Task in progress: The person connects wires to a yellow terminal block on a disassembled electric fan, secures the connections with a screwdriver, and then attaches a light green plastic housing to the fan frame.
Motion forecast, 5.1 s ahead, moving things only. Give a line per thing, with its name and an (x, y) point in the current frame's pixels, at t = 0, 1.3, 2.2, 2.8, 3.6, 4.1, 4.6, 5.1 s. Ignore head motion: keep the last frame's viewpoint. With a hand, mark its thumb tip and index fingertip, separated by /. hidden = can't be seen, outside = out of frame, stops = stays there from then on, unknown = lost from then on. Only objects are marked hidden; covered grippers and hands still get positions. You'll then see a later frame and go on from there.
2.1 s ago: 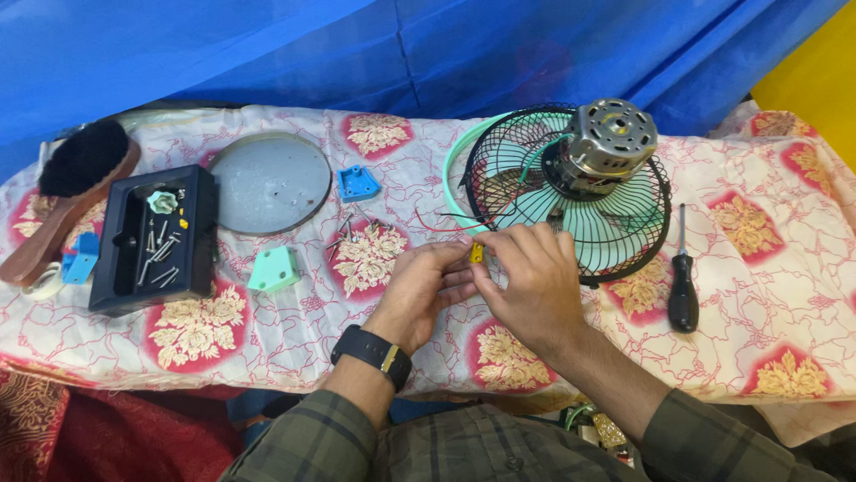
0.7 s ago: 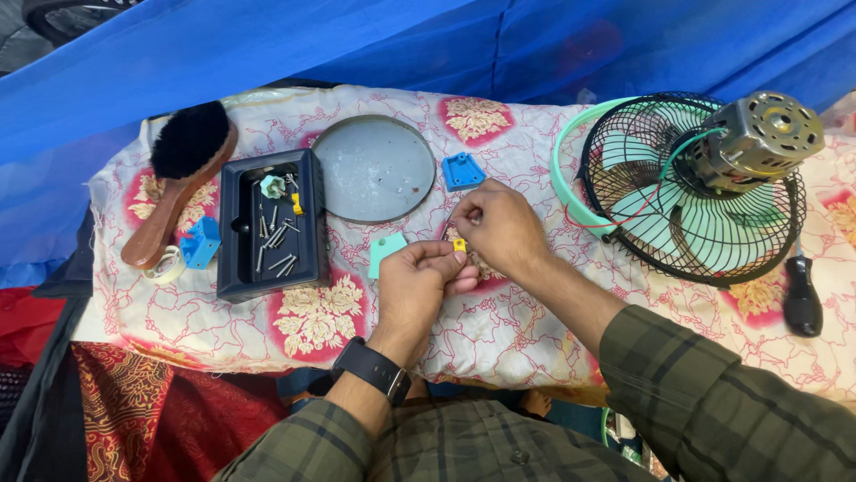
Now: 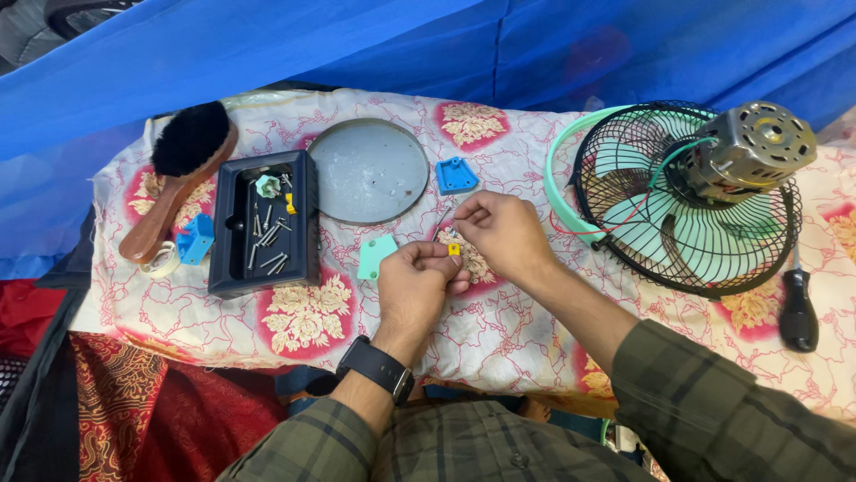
small yellow terminal block: (453, 249) (561, 220) (568, 197) (591, 216) (618, 225) (632, 236) (626, 234) (643, 215)
fan with black grille and metal motor: (690, 191) (693, 200) (690, 197) (699, 195) (715, 196) (699, 196) (698, 197) (725, 197)
light green curved fan bracket: (551, 171) (561, 165) (565, 136) (571, 145) (584, 150) (562, 154) (559, 152) (575, 150)
left hand: (455, 260)/(452, 253) (561, 226)/(570, 225) (569, 210)/(560, 200) (597, 224)/(595, 200) (633, 247)/(621, 188) (606, 235)/(608, 206) (608, 209)/(608, 205) (633, 184)/(635, 139)
right hand: (458, 226)/(460, 220) (589, 252)/(603, 239) (610, 202)/(626, 201) (614, 218)/(621, 195) (640, 224)/(638, 204) (644, 241)/(642, 201) (637, 237)/(635, 228) (653, 223)/(651, 205)

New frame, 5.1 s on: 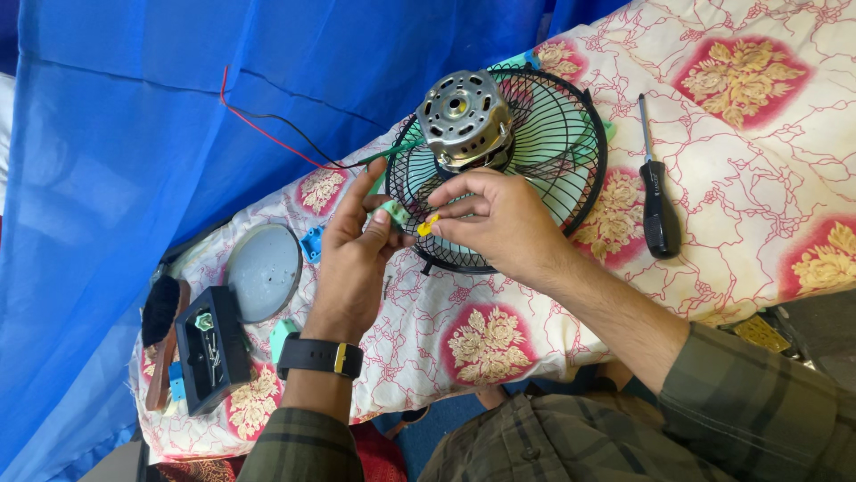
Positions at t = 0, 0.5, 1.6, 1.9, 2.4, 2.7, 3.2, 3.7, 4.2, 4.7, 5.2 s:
small yellow terminal block: (427, 225) (423, 226) (421, 220) (418, 217) (430, 231) (391, 269) (334, 320) (328, 331) (339, 324) (340, 323) (348, 324)
fan with black grille and metal motor: (492, 166) (496, 168) (491, 168) (495, 169) (492, 165) (478, 175) (451, 188) stops
light green curved fan bracket: (379, 181) (376, 174) (374, 173) (384, 165) (378, 188) (369, 197) (346, 216) stops
left hand: (388, 211)/(384, 162) (379, 202)/(378, 159) (365, 208)/(363, 170) (376, 214)/(375, 177) (417, 237)/(416, 207) (398, 264)/(398, 235) (326, 326)/(341, 325) (314, 324)/(333, 327) (332, 331)/(345, 314) (334, 331)/(345, 318) (343, 331)/(353, 319)
right hand: (438, 227)/(436, 208) (427, 220)/(418, 203) (423, 231)/(419, 215) (423, 225)/(416, 205) (427, 241)/(426, 205) (394, 278)/(394, 247) (334, 328)/(333, 309) (358, 263)/(358, 257) (371, 274)/(368, 263) (378, 260)/(375, 255) (399, 280)/(385, 264)

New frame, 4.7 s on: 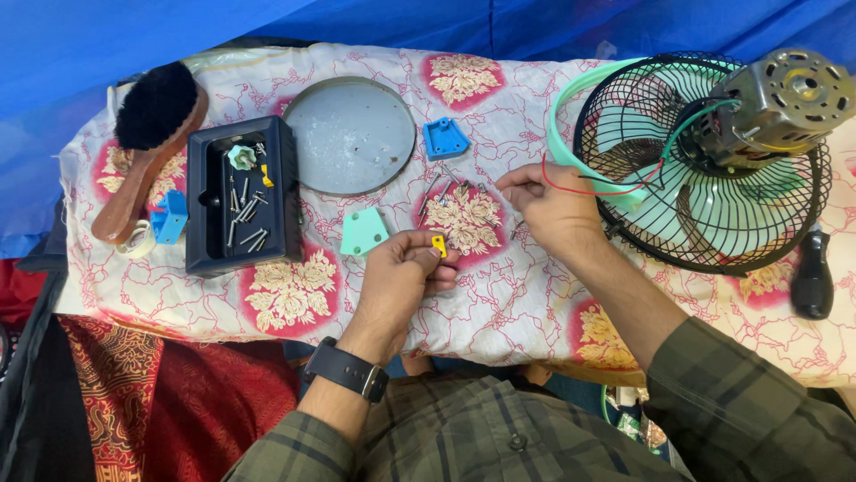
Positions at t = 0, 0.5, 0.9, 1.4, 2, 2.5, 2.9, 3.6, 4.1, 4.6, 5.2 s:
small yellow terminal block: (440, 245) (444, 249) (447, 249) (493, 220) (542, 212) (592, 221) (641, 219) (642, 208) (635, 198) (631, 197) (625, 196)
light green curved fan bracket: (555, 131) (555, 131) (555, 131) (555, 131) (555, 131) (555, 131) (555, 131) (565, 125) (571, 124) (573, 124) (568, 117)
small metal screw: hidden hidden (524, 225) (505, 233) (550, 230) hidden hidden hidden hidden hidden hidden
left hand: (434, 251)/(443, 241) (439, 255)/(448, 246) (443, 255)/(450, 245) (485, 231)/(489, 214) (534, 228)/(534, 211) (575, 227)/(587, 214) (622, 234)/(614, 211) (607, 190)/(599, 201) (613, 184)/(610, 191) (619, 188)/(612, 197) (611, 187)/(605, 199)
right hand: (509, 195)/(502, 188) (525, 225)/(512, 203) (534, 227)/(531, 216) (519, 238)/(514, 231) (563, 232)/(558, 225) (596, 239)/(598, 216) (652, 238)/(650, 222) (648, 224)/(641, 211) (643, 214)/(636, 200) (642, 213)/(634, 199) (637, 213)/(634, 210)

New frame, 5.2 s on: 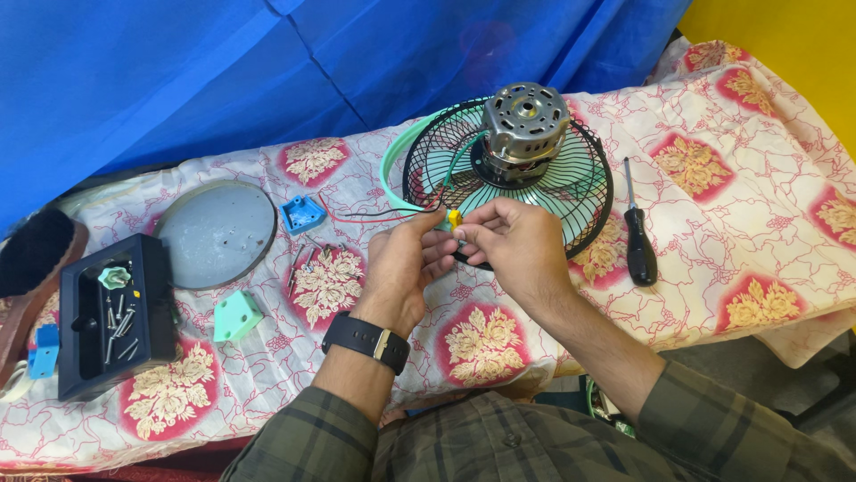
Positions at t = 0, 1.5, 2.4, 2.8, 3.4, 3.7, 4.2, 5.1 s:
right hand: (466, 229)/(466, 226) (460, 234)/(454, 214) (467, 222)/(464, 217) (467, 222)/(463, 217) (467, 216)/(465, 210) (465, 224)/(466, 214) (466, 215)/(477, 213) (479, 208)/(491, 211)

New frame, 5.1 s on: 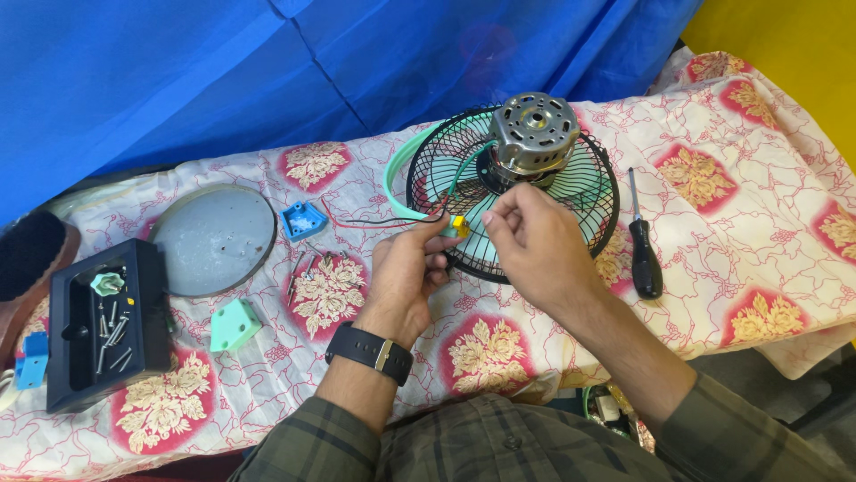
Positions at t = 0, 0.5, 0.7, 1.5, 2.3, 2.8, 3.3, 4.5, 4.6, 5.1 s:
small yellow terminal block: (460, 225) (454, 225) (451, 221) (448, 223) (447, 225) (441, 224) (438, 223) (452, 231) stops
black-handled screwdriver: (642, 241) (638, 233) (645, 235) (579, 275) (579, 261) (562, 263) (551, 269) (578, 285) (576, 291) (593, 283)
fan with black grille and metal motor: (515, 186) (515, 186) (513, 183) (516, 186) (518, 187) (509, 185) (510, 189) (531, 195) stops
light green curved fan bracket: (391, 170) (392, 167) (392, 164) (392, 169) (394, 154) (388, 144) (392, 133) (404, 137) stops
left hand: (443, 217)/(445, 228) (439, 214)/(441, 226) (437, 209)/(438, 220) (435, 214)/(439, 221) (436, 215)/(433, 223) (429, 213)/(423, 222) (425, 212)/(423, 221) (443, 219)/(436, 227) stops
right hand: (487, 216)/(498, 219) (615, 254)/(659, 243) (639, 248)/(655, 245) (583, 298)/(590, 275) (592, 275)/(590, 250) (573, 290)/(591, 265) (563, 298)/(588, 276) (591, 288)/(588, 305) (589, 288)/(583, 312) (591, 305)/(599, 279)

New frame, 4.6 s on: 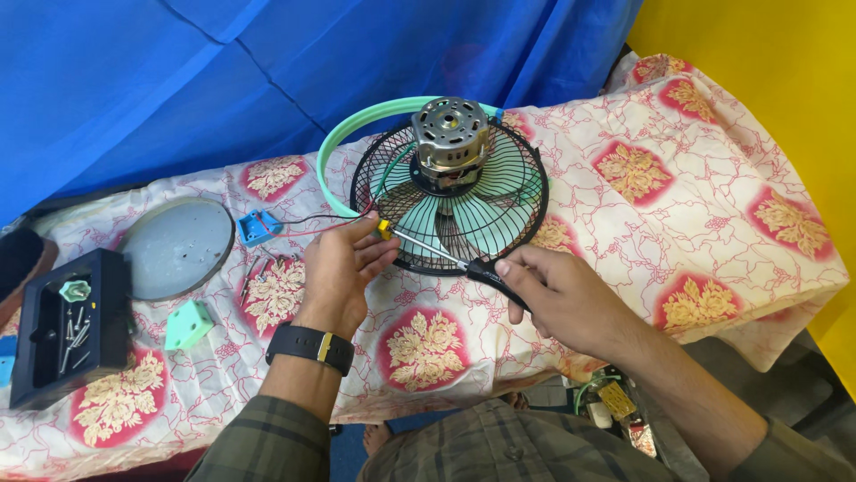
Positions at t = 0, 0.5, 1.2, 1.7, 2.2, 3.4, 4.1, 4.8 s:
small yellow terminal block: (385, 229) (387, 227) (384, 230) (388, 239) hidden hidden hidden (388, 264)
black-handled screwdriver: (481, 272) (489, 261) (486, 261) (397, 240) (382, 244) (377, 261) (378, 259) (395, 260)
fan with black grille and metal motor: (449, 187) (450, 186) (447, 184) (441, 182) (433, 181) (434, 185) (427, 185) (427, 185)
light green curved fan bracket: (333, 138) (333, 138) (333, 141) (326, 152) (320, 168) (316, 171) (311, 164) (315, 184)
left hand: (370, 215)/(375, 224) (371, 215)/(372, 224) (370, 217)/(375, 228) (373, 232)/(375, 240) (366, 244)/(370, 252) (370, 266)/(364, 259) (370, 256)/(370, 252) (372, 254)/(379, 256)
right hand: (504, 272)/(504, 297) (504, 287)/(512, 262) (495, 288)/(507, 258) (391, 265)/(409, 242) (383, 256)/(399, 248) (382, 277)/(395, 262) (381, 277)/(399, 265) (396, 276)/(405, 264)

